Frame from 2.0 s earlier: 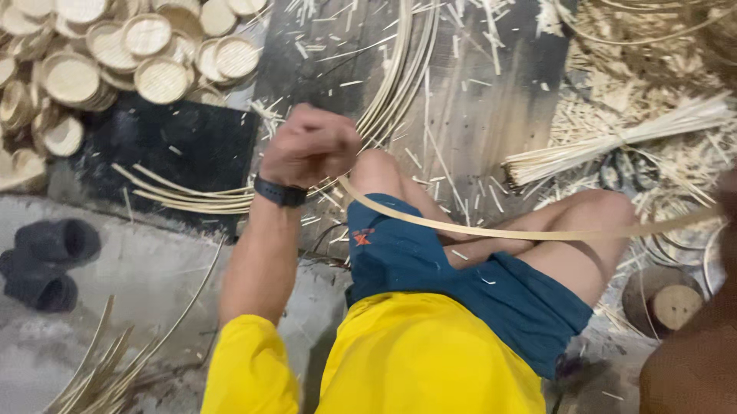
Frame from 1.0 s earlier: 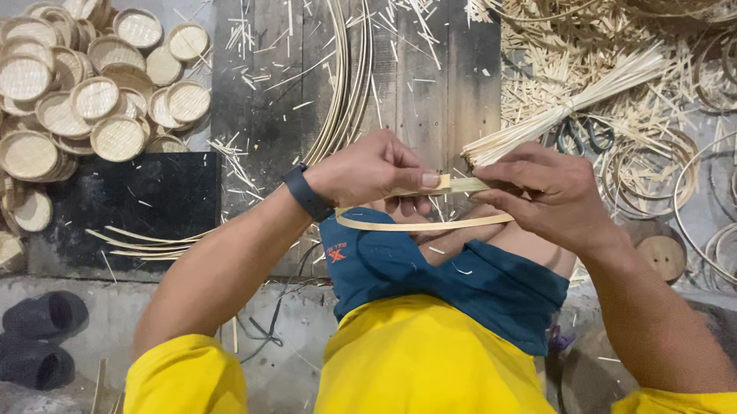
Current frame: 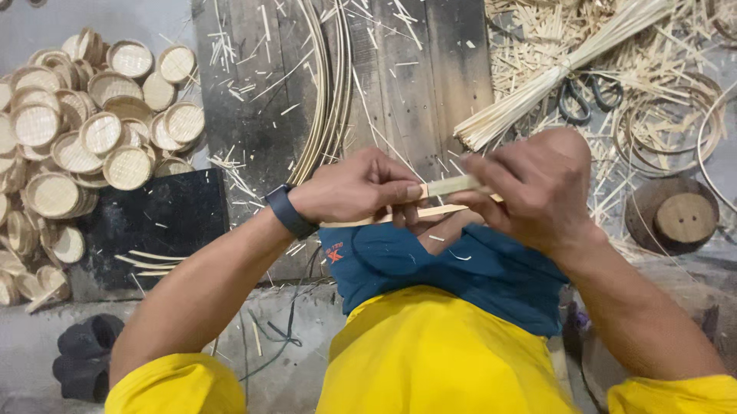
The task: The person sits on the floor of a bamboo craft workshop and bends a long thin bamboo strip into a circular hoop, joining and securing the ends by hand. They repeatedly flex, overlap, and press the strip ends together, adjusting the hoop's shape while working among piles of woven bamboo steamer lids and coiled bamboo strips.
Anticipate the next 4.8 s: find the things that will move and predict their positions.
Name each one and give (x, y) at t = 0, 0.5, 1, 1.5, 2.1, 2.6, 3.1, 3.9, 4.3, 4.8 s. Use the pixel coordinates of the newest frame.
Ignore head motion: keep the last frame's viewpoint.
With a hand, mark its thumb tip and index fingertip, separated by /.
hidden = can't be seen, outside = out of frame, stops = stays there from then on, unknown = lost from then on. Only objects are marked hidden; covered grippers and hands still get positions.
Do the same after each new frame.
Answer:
long bamboo hoop strip: (432, 212) (421, 224) (423, 180) (366, 82) (466, 157) (476, 177) (479, 190) (480, 189) (524, 179) (483, 208)
thin bamboo binding strip: hidden hidden hidden hidden (639, 90) (438, 217) (411, 232) (395, 184) (385, 204) (406, 227)
left hand: (421, 193)/(429, 203) (431, 179)/(446, 191) (327, 187)/(347, 188) (198, 232)/(228, 229) (369, 195)/(390, 199) (381, 211)/(398, 213) (391, 215)/(404, 220) (395, 216)/(408, 217) (399, 213)/(405, 221) (397, 232)/(402, 246)
right hand: (455, 192)/(472, 166) (485, 179)/(513, 161) (510, 100)/(514, 88) (404, 160)/(413, 161) (600, 135)/(603, 130) (446, 234)/(442, 226) (420, 245)/(423, 261) (418, 206)/(427, 186) (374, 204)/(373, 192) (423, 156)/(428, 164)

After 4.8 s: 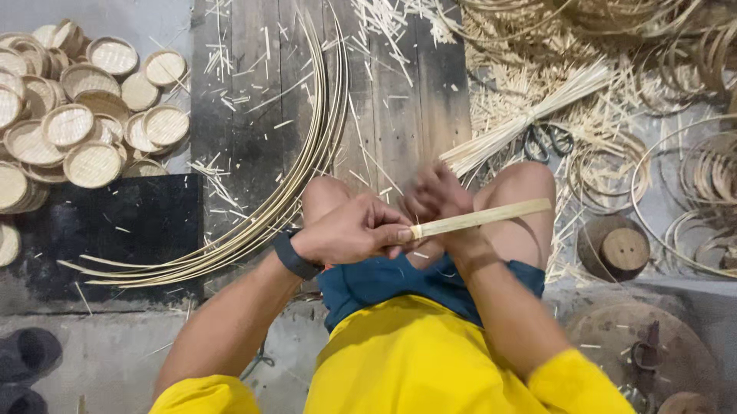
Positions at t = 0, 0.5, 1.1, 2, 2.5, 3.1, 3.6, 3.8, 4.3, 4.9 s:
long bamboo hoop strip: (489, 215) (486, 191) (485, 190) (443, 101) (465, 86) (414, 90) (434, 269) (437, 389) (557, 326) (225, 211)
thin bamboo binding strip: (417, 231) (407, 193) (418, 214) (400, 187) (416, 194) (356, 180) (342, 178) (362, 177) (372, 163) (416, 172)
left hand: (412, 234)/(414, 247) (405, 213)/(422, 206) (406, 216)/(412, 225) (384, 181)/(394, 180) (405, 211)/(415, 193) (357, 190)/(348, 171) (333, 207)/(336, 190) (357, 189)/(358, 185) (374, 184)/(374, 181) (416, 170)/(418, 162)
right hand: (434, 171)/(437, 178) (416, 246)/(411, 232) (448, 188)/(448, 193) (424, 205)/(421, 206) (404, 199)/(400, 191) (363, 190)/(353, 185) (353, 186)/(350, 184) (367, 169)/(368, 168) (381, 161)/(382, 155) (420, 179)/(424, 175)

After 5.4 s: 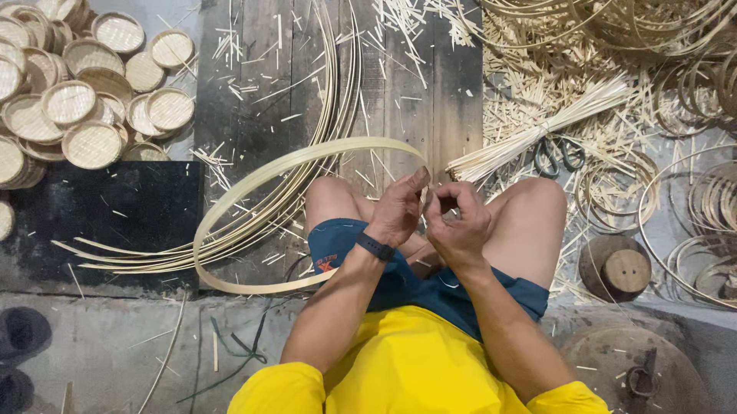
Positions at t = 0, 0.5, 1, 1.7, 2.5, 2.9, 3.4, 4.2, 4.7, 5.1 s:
long bamboo hoop strip: (225, 207) (224, 197) (251, 115) (275, 96) (618, 168) (526, 328) (555, 338) (531, 119) (534, 257) (545, 243)
thin bamboo binding strip: (427, 190) (430, 202) (439, 220) (435, 199) (404, 186) (384, 192) hidden hidden hidden hidden
left hand: (421, 169)/(426, 174) (423, 184)/(431, 188) (433, 205)/(446, 213) (421, 182)/(437, 208) (397, 167)/(397, 180) (388, 173)/(399, 183) (381, 152)/(399, 208) (304, 145)/(320, 163) (325, 168)/(333, 195) (323, 160)/(334, 182)
right hand: (433, 195)/(439, 194) (427, 205)/(438, 204) (447, 219)/(438, 208) (454, 200)/(449, 192) (434, 157)/(432, 148) (427, 200)/(445, 162) (401, 207)/(432, 187) (560, 158)/(520, 165) (537, 149)/(534, 176) (567, 164)/(531, 180)

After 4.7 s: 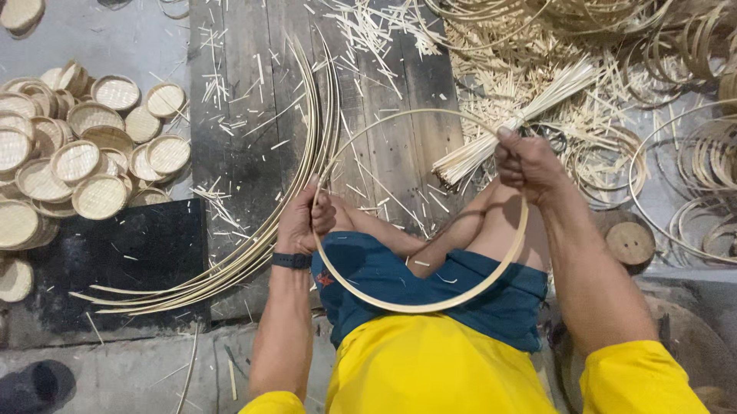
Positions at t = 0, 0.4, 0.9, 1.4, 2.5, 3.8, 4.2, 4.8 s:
long bamboo hoop strip: (521, 230) (529, 214) (530, 235) hidden hidden hidden hidden hidden
long bamboo hoop strip: hidden hidden hidden hidden (255, 184) (413, 233) (408, 219) (386, 226)
left hand: (310, 177)/(321, 201) (307, 169)/(320, 189) (329, 175)/(349, 178) (300, 203)/(301, 206) (253, 190)/(248, 186) (113, 198)/(126, 182) (308, 177)/(322, 183) (399, 185)/(396, 201)
right hand: (504, 127)/(508, 153) (535, 135)/(506, 158) (557, 188)/(546, 186) (717, 128)/(680, 136) (509, 195)/(514, 196) unknown

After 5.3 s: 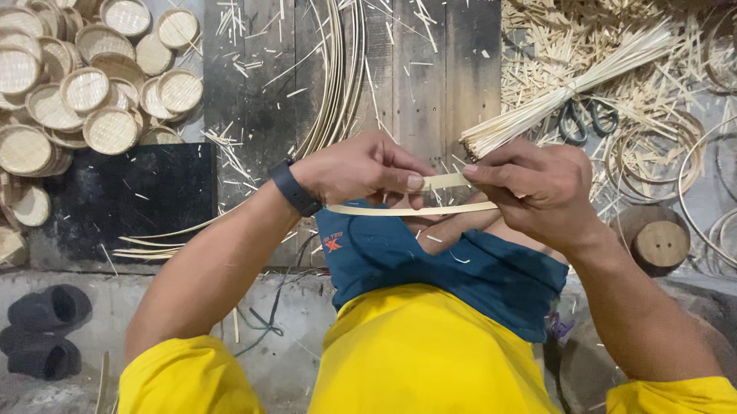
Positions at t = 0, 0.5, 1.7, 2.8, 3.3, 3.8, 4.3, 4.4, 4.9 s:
long bamboo hoop strip: (412, 212) (437, 209) (500, 183) (500, 196) (502, 203) (502, 204) (546, 198) (429, 215) (503, 216)
thin bamboo binding strip: hidden hidden hidden (450, 219) (431, 229) (418, 181) (433, 125) (431, 186) (427, 218)
left hand: (418, 182)/(437, 180) (431, 198)/(429, 201) (435, 190)/(432, 202) (420, 197)/(428, 202) (421, 207)/(424, 210) (422, 207)/(426, 214) (424, 202)/(430, 203) (422, 194)/(425, 199) (419, 221)/(428, 224)
right hand: (478, 182)/(467, 170) (484, 197)/(475, 185) (409, 174)/(416, 169) (454, 233)/(454, 235) (438, 245)/(438, 253) (420, 161)/(426, 161) (432, 156)/(431, 153) (449, 193)/(442, 188) (444, 141)/(439, 153)

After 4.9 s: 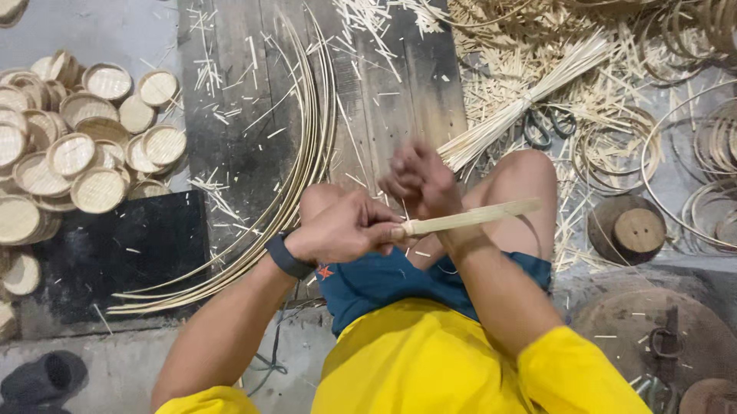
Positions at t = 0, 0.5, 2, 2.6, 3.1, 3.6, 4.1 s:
long bamboo hoop strip: (478, 215) (423, 127) (439, 85) (376, 66) (407, 403) (547, 356) (573, 358)
thin bamboo binding strip: (409, 227) (401, 184) (371, 179) (335, 193) (374, 172) (373, 174) (388, 169)
left hand: (401, 230)/(411, 233) (391, 204)/(400, 196) (377, 188)/(371, 168) (327, 214)/(324, 206) (363, 189)/(366, 178) (366, 183)/(367, 184) (387, 185)/(387, 173)
right hand: (415, 154)/(412, 166) (411, 214)/(404, 198) (406, 177)/(399, 184) (333, 190)/(332, 190) (371, 155)/(372, 154) (387, 183)/(372, 175) (383, 156)/(386, 151)

